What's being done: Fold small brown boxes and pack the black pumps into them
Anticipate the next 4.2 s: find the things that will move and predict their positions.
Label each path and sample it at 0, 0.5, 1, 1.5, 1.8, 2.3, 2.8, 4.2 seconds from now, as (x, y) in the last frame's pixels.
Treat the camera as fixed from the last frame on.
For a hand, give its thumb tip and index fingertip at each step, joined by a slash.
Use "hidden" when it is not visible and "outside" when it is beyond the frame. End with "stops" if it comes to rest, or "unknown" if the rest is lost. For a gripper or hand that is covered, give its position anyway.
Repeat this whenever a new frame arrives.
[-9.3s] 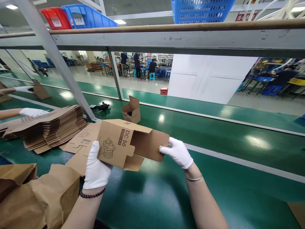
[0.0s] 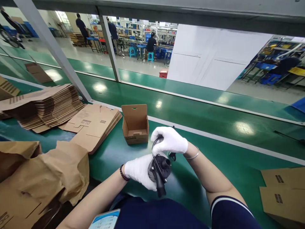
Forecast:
small brown cardboard box: (135, 125) (135, 125) (135, 125) (143, 133) (143, 132) (146, 128) (144, 128) (148, 129)
black pump with cable: (160, 170) (147, 148) (171, 142) (144, 123) (142, 131) hidden hidden (152, 137)
left hand: (162, 191)/(164, 173) (151, 153)/(144, 136) (130, 141)/(107, 115) (143, 143)/(136, 118) (145, 143)/(139, 119) (145, 144)/(135, 119) (143, 144)/(133, 120) unknown
right hand: (147, 154)/(153, 143) (148, 162)/(146, 136) (180, 136)/(165, 130) (150, 129)/(143, 116) (145, 135)/(141, 130) unknown

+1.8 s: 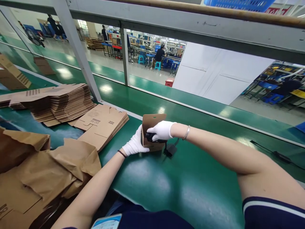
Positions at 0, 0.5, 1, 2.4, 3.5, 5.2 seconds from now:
small brown cardboard box: (153, 137) (155, 133) (153, 133) (159, 134) (156, 136) (159, 136)
black pump with cable: (150, 136) hidden hidden (160, 143) (150, 141) hidden
left hand: (152, 148)/(148, 124) (151, 149)/(143, 124) (149, 149)/(141, 124) unknown

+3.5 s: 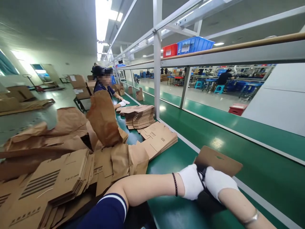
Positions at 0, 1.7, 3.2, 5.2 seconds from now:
small brown cardboard box: (213, 177) (226, 180) (203, 112) (203, 112)
small brown cardboard box: hidden hidden (193, 141) (224, 195)
left hand: (200, 196)/(201, 187) (203, 185)/(203, 185) (181, 180)/(172, 147) (218, 158)/(200, 150)
right hand: (210, 177)/(209, 177) (208, 184)/(197, 174) (221, 147)/(221, 140) (255, 191)/(236, 169)

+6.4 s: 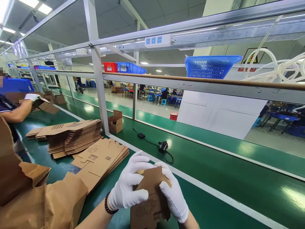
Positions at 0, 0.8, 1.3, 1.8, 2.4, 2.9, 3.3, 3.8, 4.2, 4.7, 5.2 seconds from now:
small brown cardboard box: (150, 197) (156, 182) (155, 181) (156, 180) (133, 159) (134, 163) (132, 161) (133, 161) (131, 161) (121, 158) (114, 158)
left hand: (149, 194)/(149, 186) (145, 177)/(149, 168) (144, 177)/(150, 181) (147, 184)/(151, 178) (106, 153)/(112, 145) (104, 157)/(111, 148) (102, 156)/(108, 146) (102, 155)/(110, 147) (101, 155)/(109, 147) (93, 153)/(102, 147) (88, 151)/(95, 146)
right hand: (162, 183)/(153, 171) (168, 184)/(166, 172) (169, 188)/(164, 187) (171, 190)/(166, 187) (171, 163)/(168, 156) (165, 171)/(164, 162) (165, 176)/(162, 167) (168, 172)/(162, 165) (166, 170)/(164, 167) (172, 163)/(173, 160) (175, 163)/(176, 165)

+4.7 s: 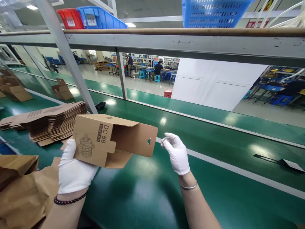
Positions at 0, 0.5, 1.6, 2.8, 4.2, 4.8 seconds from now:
small brown cardboard box: (109, 141) (99, 141) (145, 146) (138, 146) (135, 146) (135, 146)
tiny cardboard scrap: (162, 141) (164, 140) (139, 116) stops
left hand: (70, 139)/(81, 131) (61, 138)/(71, 131) unknown
right hand: (164, 140)/(165, 136) (167, 140)/(168, 141) (159, 147)/(157, 144) (150, 152)/(150, 145) (151, 148)/(154, 143) (158, 147)/(161, 145)

